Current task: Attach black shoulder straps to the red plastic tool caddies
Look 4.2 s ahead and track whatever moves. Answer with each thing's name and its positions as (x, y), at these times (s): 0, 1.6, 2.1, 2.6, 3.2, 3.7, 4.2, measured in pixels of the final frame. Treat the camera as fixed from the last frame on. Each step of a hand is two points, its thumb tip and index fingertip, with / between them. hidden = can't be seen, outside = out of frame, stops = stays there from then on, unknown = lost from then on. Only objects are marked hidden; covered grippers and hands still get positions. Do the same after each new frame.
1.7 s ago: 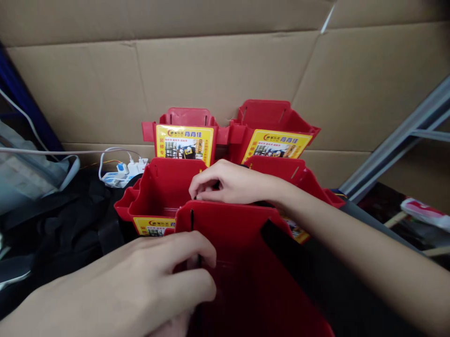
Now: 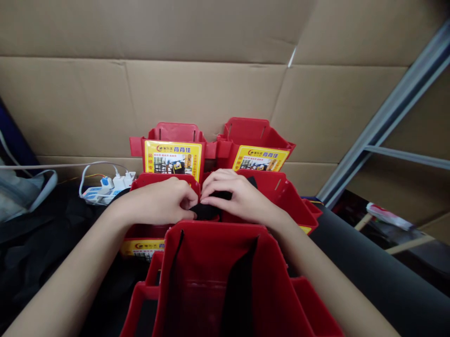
black shoulder strap with metal rings: (204, 210) (235, 181) (226, 183) (185, 189) (231, 166) (224, 169) (194, 184)
left hand: (191, 214)/(180, 215) (148, 182)/(152, 176) (214, 185)/(221, 165) (179, 127)/(186, 152) (235, 189)/(223, 175) (224, 172)/(192, 171) (220, 172)/(213, 174)
right hand: (204, 203)/(201, 200) (312, 161)/(293, 156) (228, 175)/(232, 176) (215, 192)/(208, 179) (263, 145)/(256, 139) (274, 148)/(267, 144) (216, 192)/(211, 195)

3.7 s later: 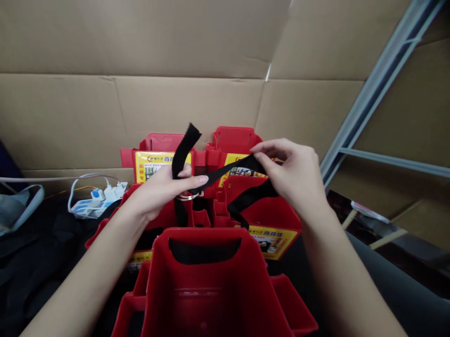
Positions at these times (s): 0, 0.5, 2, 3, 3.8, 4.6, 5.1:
black shoulder strap with metal rings: (211, 177) (183, 193) (201, 191) (199, 193) (201, 195) (202, 178) (204, 181)
left hand: (210, 180)/(181, 180) (207, 180)/(201, 182) (203, 180)/(198, 167) (200, 179)/(198, 178) (201, 184)/(203, 183) (198, 178)/(193, 178) (200, 184)/(195, 182)
right hand: (255, 156)/(249, 152) (204, 200)/(199, 203) (210, 179)/(206, 178) (206, 186)/(208, 176) (207, 183)/(207, 187) (228, 173)/(229, 175) (229, 179)/(248, 151)

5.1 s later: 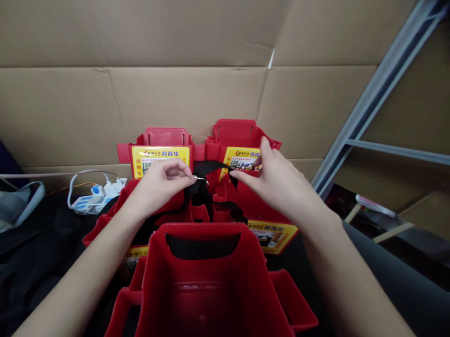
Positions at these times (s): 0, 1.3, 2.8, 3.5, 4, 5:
black shoulder strap with metal rings: (202, 175) (209, 171) (208, 173) (214, 186) (207, 177) (216, 196)
left hand: (197, 178)/(192, 177) (203, 182)/(197, 178) (209, 187)/(207, 169) (216, 201)/(224, 179) (208, 192)/(212, 176) (213, 201)/(221, 194)
right hand: (228, 173)/(248, 144) (210, 179)/(205, 183) (215, 164)/(203, 171) (206, 195)/(201, 191) (215, 181)/(212, 173) (209, 198)/(203, 194)

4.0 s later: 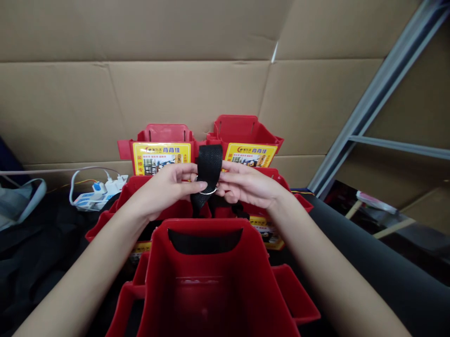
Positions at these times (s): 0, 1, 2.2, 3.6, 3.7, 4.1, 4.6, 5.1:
black shoulder strap with metal rings: (209, 173) (218, 192) (223, 174) (214, 186) (214, 188) stops
left hand: (210, 188)/(214, 172) (215, 197)/(224, 190) (203, 189)/(208, 184) (209, 191)/(209, 183) (207, 189)/(205, 183) (201, 185)/(204, 182) (197, 178)/(201, 176) (208, 186)/(207, 191)
right hand: (217, 177)/(214, 169) (211, 194)/(206, 190) (266, 130)/(271, 138) (218, 193)/(212, 194) (217, 187)/(215, 194) (212, 189)/(214, 193) (206, 187)/(209, 175) (206, 186)/(206, 179)

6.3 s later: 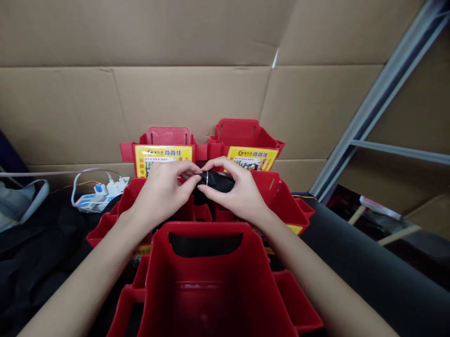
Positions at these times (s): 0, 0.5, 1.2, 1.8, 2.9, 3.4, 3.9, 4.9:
black shoulder strap with metal rings: (212, 182) (202, 182) (199, 187) (206, 187) (205, 193) (208, 178) (212, 184) (206, 186)
left hand: (197, 177)/(202, 176) (195, 175)/(189, 165) (179, 189)/(181, 166) (206, 187)/(204, 188) (200, 192)/(190, 193) (207, 186)/(192, 184) (207, 196)/(189, 190) (204, 192)/(206, 205)
right hand: (201, 184)/(206, 172) (207, 180)/(207, 173) (202, 193)/(203, 171) (203, 196)/(199, 177) (204, 189)/(203, 180) (203, 183)/(206, 164) (203, 190)/(212, 174) (208, 193)/(204, 174)

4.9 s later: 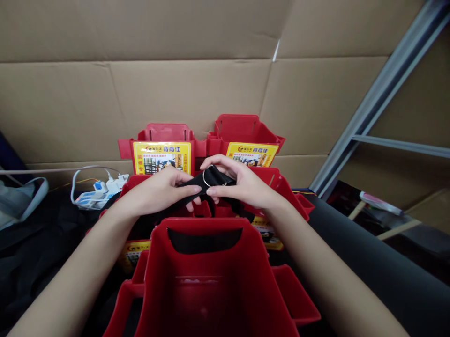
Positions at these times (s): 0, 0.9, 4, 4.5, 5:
red plastic tool caddy: (207, 282) (207, 282) (216, 284) (204, 281) (211, 283)
black shoulder strap with metal rings: (205, 182) (199, 175) (204, 258) (202, 255) (200, 254)
left hand: (203, 189)/(205, 201) (177, 178)/(171, 186) (169, 251)/(194, 233) (174, 224)/(185, 236) (179, 225)/(189, 237)
right hand: (207, 189)/(203, 170) (227, 171)/(227, 172) (262, 220)/(261, 224) (221, 203)/(213, 207) (232, 215)/(218, 206)

